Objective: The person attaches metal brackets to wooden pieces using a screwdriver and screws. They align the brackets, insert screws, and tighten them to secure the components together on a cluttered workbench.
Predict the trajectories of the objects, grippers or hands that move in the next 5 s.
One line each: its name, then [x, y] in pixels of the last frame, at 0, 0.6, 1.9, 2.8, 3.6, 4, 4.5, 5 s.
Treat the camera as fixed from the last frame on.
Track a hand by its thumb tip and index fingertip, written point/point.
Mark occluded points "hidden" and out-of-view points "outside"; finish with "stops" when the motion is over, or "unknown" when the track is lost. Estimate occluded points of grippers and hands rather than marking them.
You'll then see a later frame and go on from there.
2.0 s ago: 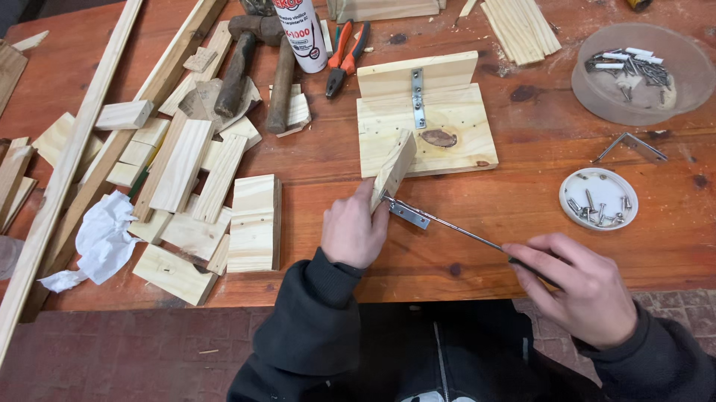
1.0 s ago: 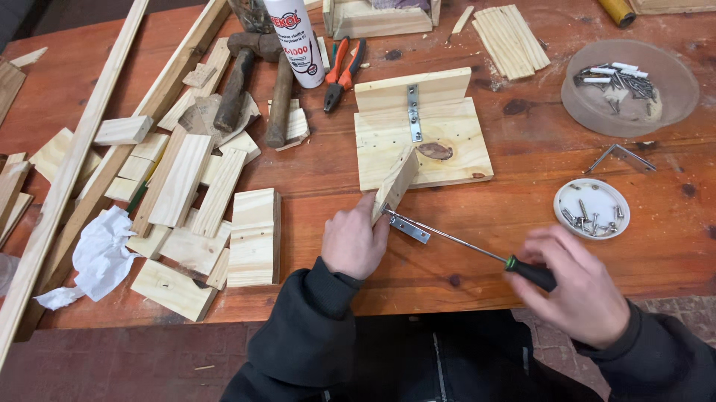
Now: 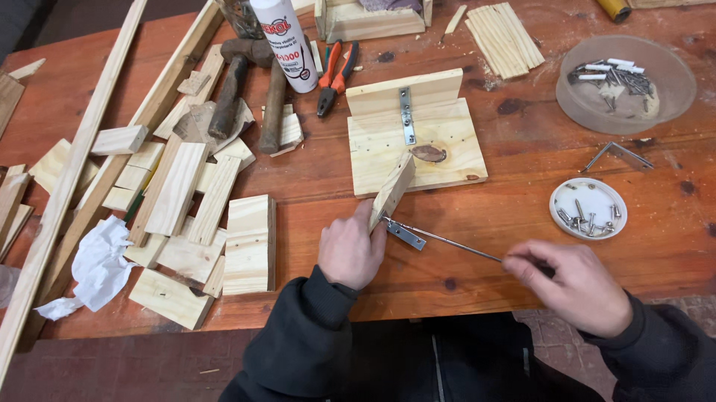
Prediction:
screwdriver with black and green handle: [494, 259] [504, 265] [491, 274] [471, 252] [465, 254] [485, 279] [472, 262] [468, 256]
left hand: [381, 227]/[375, 202] [384, 225]/[377, 209] [381, 228]/[373, 215] stops
right hand: [512, 264]/[518, 284] [506, 282]/[496, 268] [504, 281]/[488, 273] [506, 271]/[482, 248] [495, 275]/[473, 250] [491, 276]/[461, 264] [487, 284]/[466, 256] [480, 282]/[474, 242]

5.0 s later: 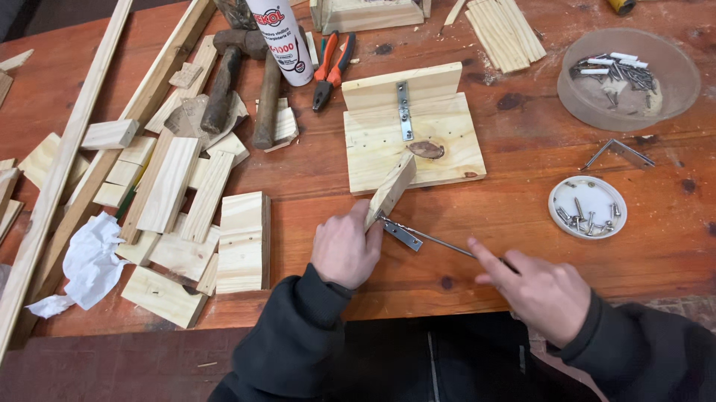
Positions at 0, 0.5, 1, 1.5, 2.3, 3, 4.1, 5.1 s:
screwdriver with black and green handle: [468, 255] [478, 270] [462, 251] [493, 269] [512, 171] [496, 131] stops
small wooden board with metal bracket: [390, 188] [384, 184] [393, 189] [395, 192] [420, 202] [438, 212] [499, 189] [516, 234]
L-shaped wooden base assembly with bracket: [412, 132] [412, 132] [412, 132] [412, 132] [412, 132] [412, 132] [401, 147] [421, 206]
left hand: [378, 224]/[367, 214] [374, 218]/[360, 214] [377, 225]/[368, 218] [381, 224]/[374, 210] [416, 219]/[419, 207] [435, 232]/[426, 222] [422, 234]/[379, 176] [363, 151]/[375, 156]
right hand: [479, 280]/[474, 240] [479, 264]/[448, 246] [489, 274]/[472, 241] [490, 284]/[476, 255] [513, 192]/[524, 184] [453, 227]/[450, 196] [517, 213]/[527, 193] [525, 230]/[516, 218]

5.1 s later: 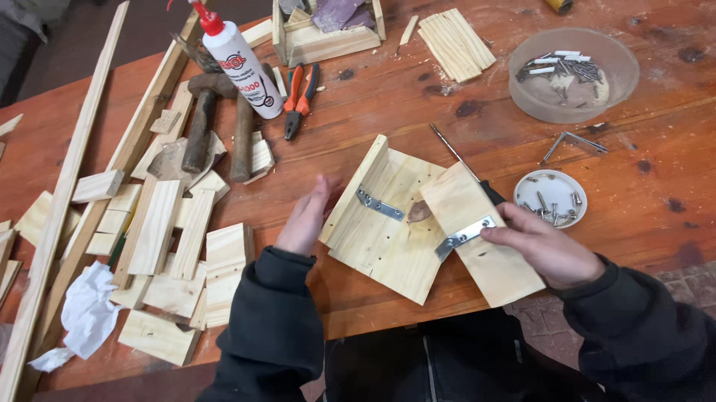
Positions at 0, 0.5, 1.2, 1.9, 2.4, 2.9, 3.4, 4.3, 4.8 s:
small wooden board with metal bracket: [479, 234] [449, 194] [417, 177] [405, 193] [402, 190] [400, 194] [401, 194] [402, 196] [420, 189]
L-shaped wooden base assembly with bracket: [388, 219] [397, 252] [420, 276] stops
left hand: [319, 176]/[340, 177] [324, 269]/[327, 236] [290, 229]/[268, 200] [318, 222]/[336, 237] [382, 217]/[375, 172] [373, 203]/[373, 181] [372, 201]/[368, 178] [396, 241]/[399, 235] [389, 242]/[405, 237]
right hand: [486, 230]/[477, 219] [446, 194]/[444, 190] [419, 181]/[428, 174] [414, 200]/[417, 186] [414, 210]/[413, 184] [423, 212]/[415, 186] [416, 226]/[416, 183] [404, 217]/[419, 181] [425, 229]/[461, 194]

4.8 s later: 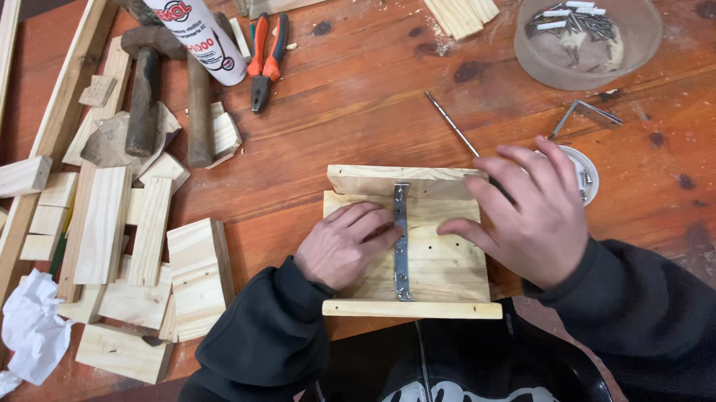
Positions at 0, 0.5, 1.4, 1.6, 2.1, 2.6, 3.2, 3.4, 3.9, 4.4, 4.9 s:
screwdriver with black and green handle: [459, 133] [459, 133] [459, 133] [459, 133] [459, 133] [459, 133] [459, 133] [459, 133] [459, 133] [485, 137] [533, 138]
small metal screw: hidden hidden hidden hidden [459, 203] [423, 215] [421, 214] [420, 212] [425, 208] stops
left hand: [384, 236]/[402, 230] [389, 236]/[407, 229] [416, 233]/[432, 225] [410, 230]/[434, 222] [427, 228]/[429, 229] [416, 233]/[427, 228] [420, 231]/[428, 225] [416, 231]/[428, 226] [416, 232]/[427, 229] [422, 233]/[430, 227] [422, 234]/[430, 230]
right hand: [431, 229]/[473, 184] [504, 259]/[513, 257] [544, 189]/[548, 189] [535, 187]/[540, 187] [472, 205]/[468, 197] [435, 215]/[423, 212] [426, 210]/[420, 206] [422, 211]/[426, 202] [436, 209]/[453, 209] [504, 195]/[501, 178] [548, 159]/[562, 116]

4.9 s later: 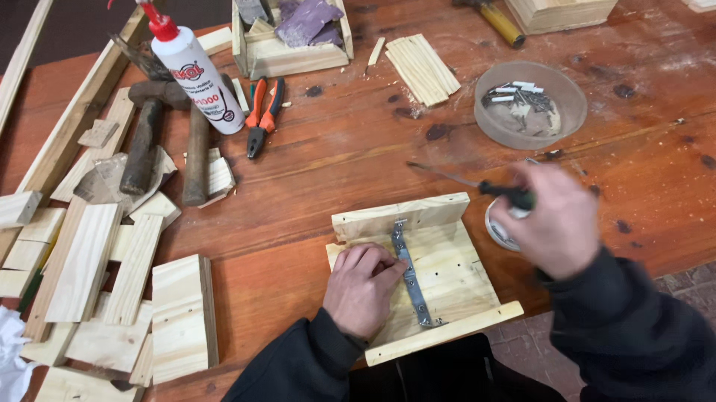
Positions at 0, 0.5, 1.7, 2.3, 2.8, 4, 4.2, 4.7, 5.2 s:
screwdriver with black and green handle: [484, 188] [500, 207] [425, 207] [407, 205] [407, 204] [400, 204] [399, 207] [390, 214] [401, 225]
left hand: [398, 273]/[405, 269] [397, 273]/[405, 264] [393, 274]/[406, 265] [394, 274]/[405, 264] [393, 275]/[406, 265] [396, 273]/[405, 266] [399, 273]/[405, 266] [398, 276]/[406, 264] [385, 263]/[390, 249]
right hand: [502, 207]/[509, 172] [509, 189]/[583, 131] [446, 198]/[434, 148] [397, 219]/[395, 169] [394, 222]/[390, 167] [387, 210]/[381, 179] [377, 233]/[393, 184] [371, 240]/[384, 197] [377, 242]/[412, 213]

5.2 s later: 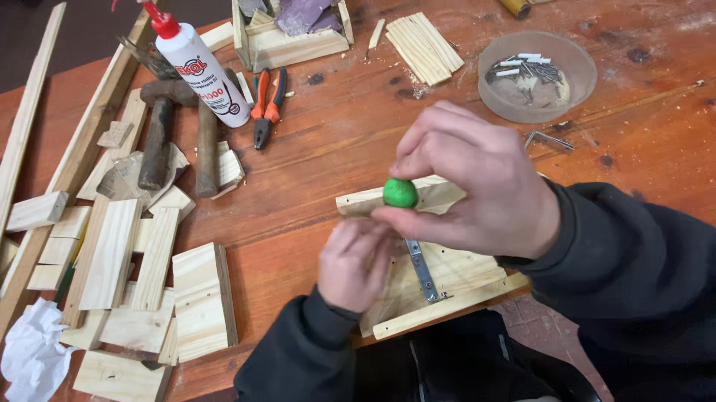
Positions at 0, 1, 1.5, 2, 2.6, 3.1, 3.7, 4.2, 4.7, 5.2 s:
screwdriver with black and green handle: [399, 197] [407, 176] [384, 188] [393, 185] [390, 184] [408, 172] [395, 169] [383, 159] [389, 166] [389, 184]
small wooden board with metal bracket: [375, 202] [392, 204] [375, 207] [392, 202] [417, 195] [365, 202] [358, 202] [359, 201] [361, 203] [416, 192]
left hand: [390, 239]/[395, 225] [410, 203]/[395, 163] [394, 211]/[397, 194] [393, 195]/[393, 174] [397, 202]/[390, 179] [407, 203]/[399, 188] [389, 191]/[387, 180] [387, 185]/[381, 175] [391, 197]/[397, 182] [391, 200]/[396, 184]
right hand: [374, 211]/[405, 181] [371, 183]/[411, 158] [376, 201]/[359, 177] [394, 206]/[373, 165] [365, 184]/[389, 162] [355, 179]/[416, 161] [366, 173]/[391, 151] [367, 174]/[351, 135] [350, 173]/[388, 133] [362, 190]/[358, 163]

